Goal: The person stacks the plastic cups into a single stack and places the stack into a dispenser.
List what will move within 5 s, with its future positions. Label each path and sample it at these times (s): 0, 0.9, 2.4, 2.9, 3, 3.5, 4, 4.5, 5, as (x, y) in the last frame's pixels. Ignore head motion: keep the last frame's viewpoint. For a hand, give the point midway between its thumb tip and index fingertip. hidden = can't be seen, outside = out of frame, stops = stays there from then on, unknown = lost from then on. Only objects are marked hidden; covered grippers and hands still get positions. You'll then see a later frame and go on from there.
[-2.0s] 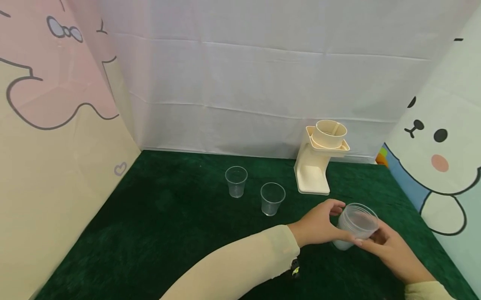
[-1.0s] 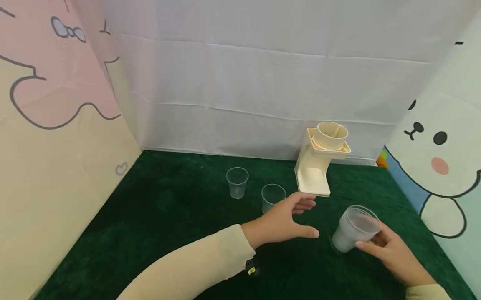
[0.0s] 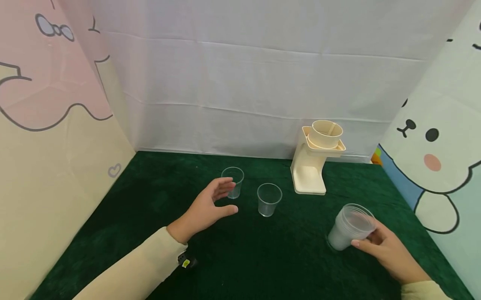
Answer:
clear plastic cup: (233, 182) (233, 182) (234, 182) (237, 180) (240, 179) (261, 170) (302, 176) (334, 188) (358, 198)
left hand: (234, 193) (226, 174) (235, 178) (240, 176) (241, 174) (263, 166) (305, 171) (337, 185) (360, 194)

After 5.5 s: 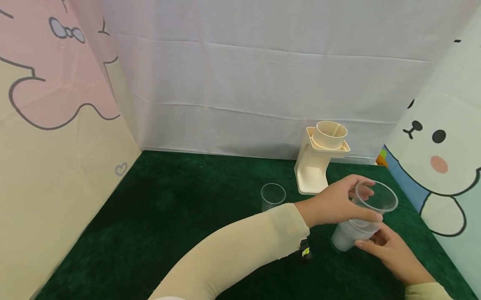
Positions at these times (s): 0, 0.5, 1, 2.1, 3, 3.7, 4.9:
clear plastic cup: (372, 203) (368, 208) (363, 218) hidden hidden hidden hidden
left hand: (376, 199) (372, 202) (363, 214) (337, 209) (292, 188) (271, 185) (273, 195)

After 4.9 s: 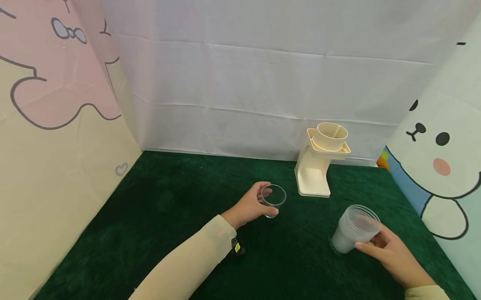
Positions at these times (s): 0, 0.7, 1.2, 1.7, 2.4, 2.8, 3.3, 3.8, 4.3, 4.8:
clear plastic cup: (273, 201) (271, 199) (273, 198) (281, 199) (302, 204) (320, 209) (348, 208) (362, 206) (375, 204) (368, 206)
left hand: (273, 196) (273, 196) (274, 194) (283, 195) (303, 202) (321, 206) (348, 205) (363, 203) (377, 198) (370, 200)

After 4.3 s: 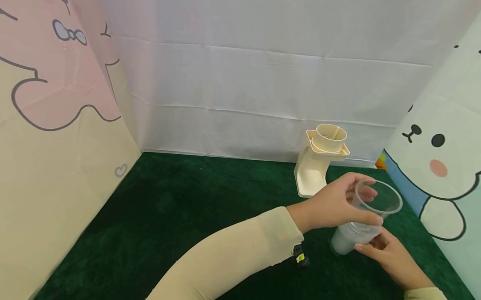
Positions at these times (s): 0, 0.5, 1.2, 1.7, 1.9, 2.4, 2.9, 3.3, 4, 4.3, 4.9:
clear plastic cup: (374, 205) (367, 207) (374, 210) (368, 213) (365, 217) (362, 223) hidden hidden hidden hidden hidden
left hand: (375, 199) (369, 201) (376, 205) (369, 208) (366, 212) (362, 219) (359, 220) (354, 226) (347, 228) (347, 227) (347, 223)

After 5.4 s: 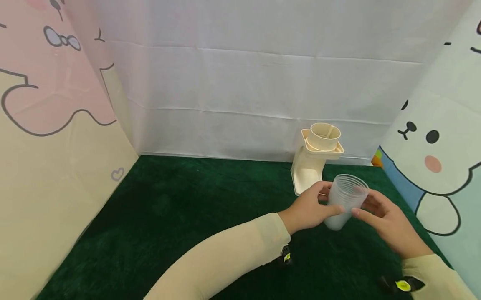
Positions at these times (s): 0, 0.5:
stack of clear plastic cups: (346, 202) (347, 161)
left hand: (339, 196) (341, 154)
right hand: (352, 196) (352, 155)

